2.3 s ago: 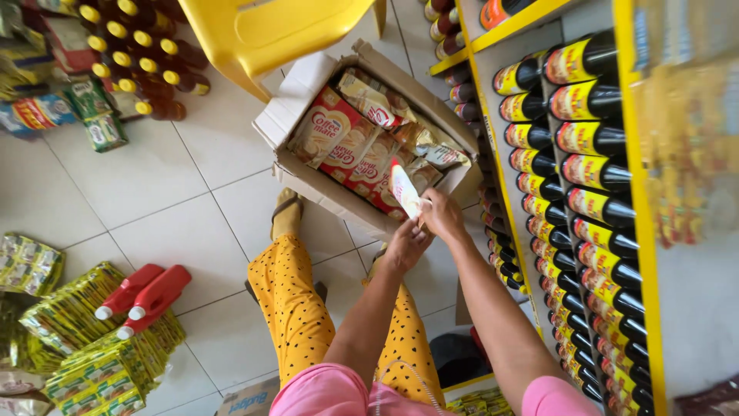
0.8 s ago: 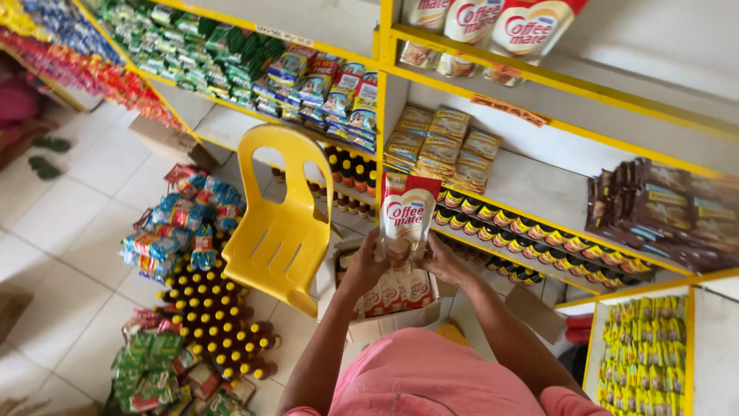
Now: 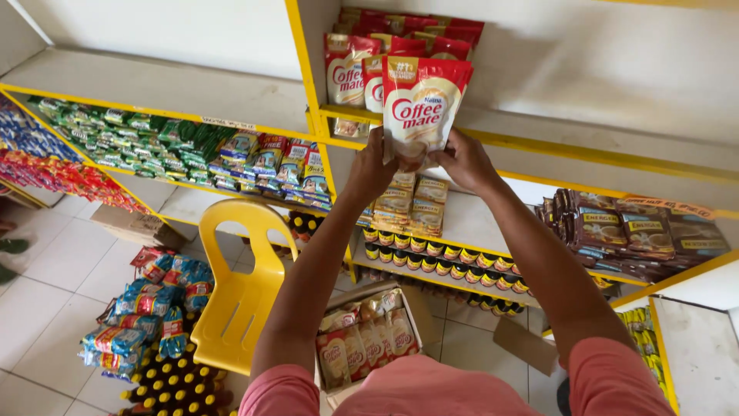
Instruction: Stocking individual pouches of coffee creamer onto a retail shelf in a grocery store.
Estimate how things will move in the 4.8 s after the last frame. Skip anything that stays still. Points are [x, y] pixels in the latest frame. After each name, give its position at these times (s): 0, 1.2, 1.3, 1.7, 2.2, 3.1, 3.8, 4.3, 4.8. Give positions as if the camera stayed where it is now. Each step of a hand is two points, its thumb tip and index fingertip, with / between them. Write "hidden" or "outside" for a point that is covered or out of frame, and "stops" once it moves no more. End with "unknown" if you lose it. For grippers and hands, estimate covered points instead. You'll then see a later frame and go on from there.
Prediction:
left hand: [397, 159]/[382, 126] [401, 105]/[398, 88] [400, 102]/[398, 90] [407, 110]/[399, 82] [410, 113]/[397, 82] [387, 218]/[386, 201] [322, 399]/[322, 386] [328, 403]/[328, 396] [348, 361]/[345, 362]
right hand: [431, 155]/[431, 136] [442, 120]/[442, 116] [441, 118]/[442, 113] [439, 116]/[445, 112] [438, 112]/[446, 109] [438, 121]/[447, 112] [399, 332]/[395, 321] [394, 357]/[395, 355] [382, 345]/[382, 341]

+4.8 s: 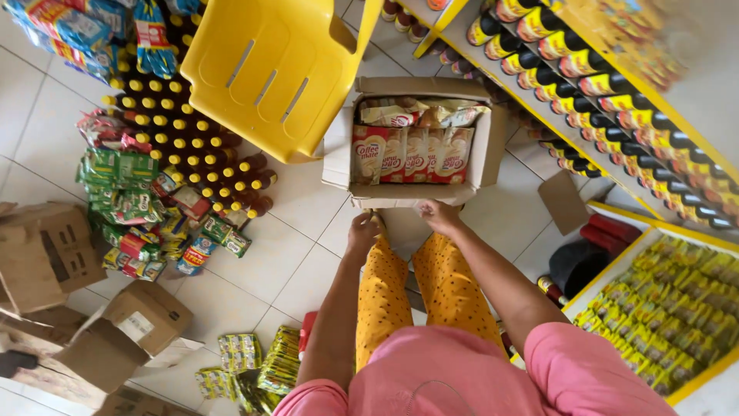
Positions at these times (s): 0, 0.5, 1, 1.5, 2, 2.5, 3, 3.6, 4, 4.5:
red and cream Coffee-mate pouch: [368, 155] [378, 148] [389, 146] [391, 164] [390, 203] [471, 230] hidden hidden hidden hidden
left hand: [375, 221]/[370, 215] [379, 174]/[372, 176] [388, 172]/[374, 165] [386, 198]/[372, 182] [384, 240]/[374, 218] [423, 264]/[418, 235] outside unknown
right hand: [420, 214]/[420, 207] [399, 182]/[400, 179] [390, 179]/[391, 167] [397, 203]/[399, 194] [400, 238]/[400, 209] [450, 258]/[449, 223] outside unknown

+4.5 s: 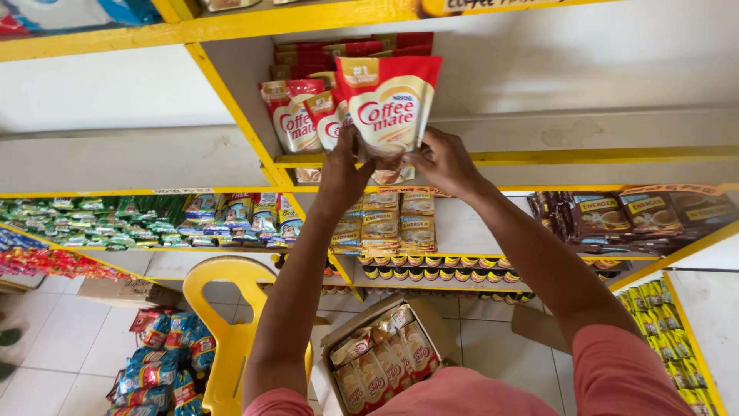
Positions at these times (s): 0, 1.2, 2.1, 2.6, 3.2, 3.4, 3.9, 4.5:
red and cream Coffee-mate pouch: [388, 112] [454, 76] [445, 81] [447, 76] [442, 83] [442, 83] hidden hidden
left hand: [377, 161]/[361, 131] [459, 113]/[432, 87] [464, 139]/[462, 122] [458, 123]/[452, 122] [469, 139]/[472, 133] [456, 177]/[460, 160] [343, 335]/[349, 325] [372, 356]/[372, 352]
right hand: [406, 156]/[406, 136] [463, 108]/[466, 112] [455, 115]/[454, 117] [454, 114]/[448, 109] [475, 103]/[490, 106] [472, 135]/[475, 138] [383, 302]/[385, 302] [378, 337]/[378, 337]

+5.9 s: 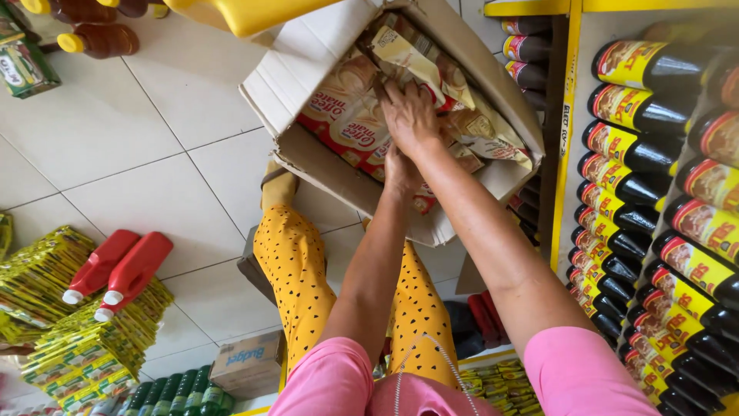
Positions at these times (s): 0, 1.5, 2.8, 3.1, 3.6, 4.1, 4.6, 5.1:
red and cream Coffee-mate pouch: [390, 144] outside hidden hidden hidden hidden hidden hidden
left hand: [399, 133]/[418, 120] outside unknown
right hand: [396, 114]/[381, 81] outside unknown

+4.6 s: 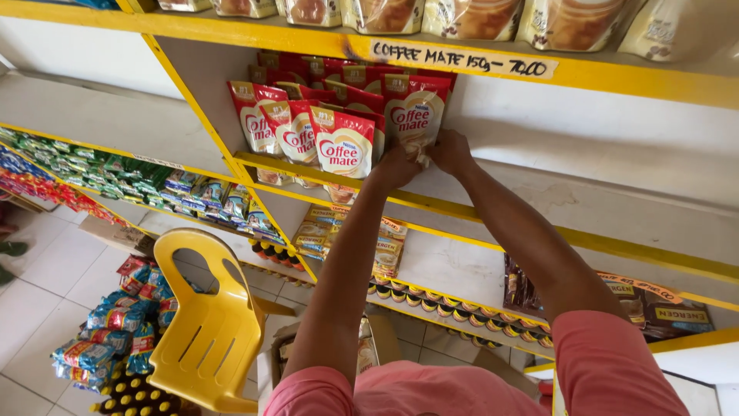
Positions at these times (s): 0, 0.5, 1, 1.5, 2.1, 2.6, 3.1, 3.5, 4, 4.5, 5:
red and cream Coffee-mate pouch: [413, 117] [410, 126] [405, 127] [403, 127] [403, 124] [405, 154] stops
left hand: [424, 164]/[407, 146] [422, 175]/[406, 162] [424, 187]/[407, 166] [423, 185]/[408, 168] [414, 177]/[404, 173] [347, 244]/[351, 229] [249, 380]/[249, 370] [271, 400]/[271, 394] [305, 369]/[302, 368] [311, 342]/[313, 337] [323, 340]/[327, 330]
right hand: [424, 150]/[431, 145] [423, 162]/[430, 155] [416, 166]/[422, 157] [412, 162]/[412, 152] [418, 167]/[427, 165] [417, 181]/[418, 175] [316, 341]/[316, 337] [320, 369]/[322, 368] [339, 359]/[341, 355] [316, 328]/[311, 323] [296, 331]/[291, 325]

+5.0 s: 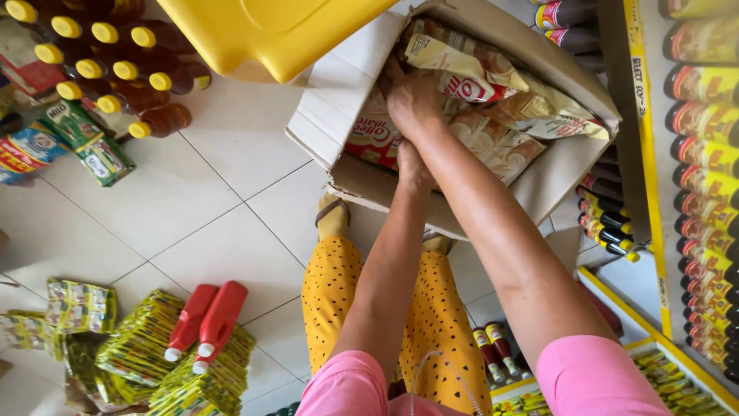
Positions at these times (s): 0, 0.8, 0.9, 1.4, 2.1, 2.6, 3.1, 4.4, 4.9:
red and cream Coffee-mate pouch: [406, 125] [436, 180] [452, 192] [506, 312] hidden hidden hidden hidden hidden
left hand: [407, 132]/[423, 120] [457, 202]/[457, 200] [472, 225]/[468, 217] [498, 368]/[475, 333] outside unknown
right hand: [386, 86]/[382, 58] [468, 199]/[476, 195] [483, 220]/[493, 215] [511, 368]/[492, 350] outside unknown

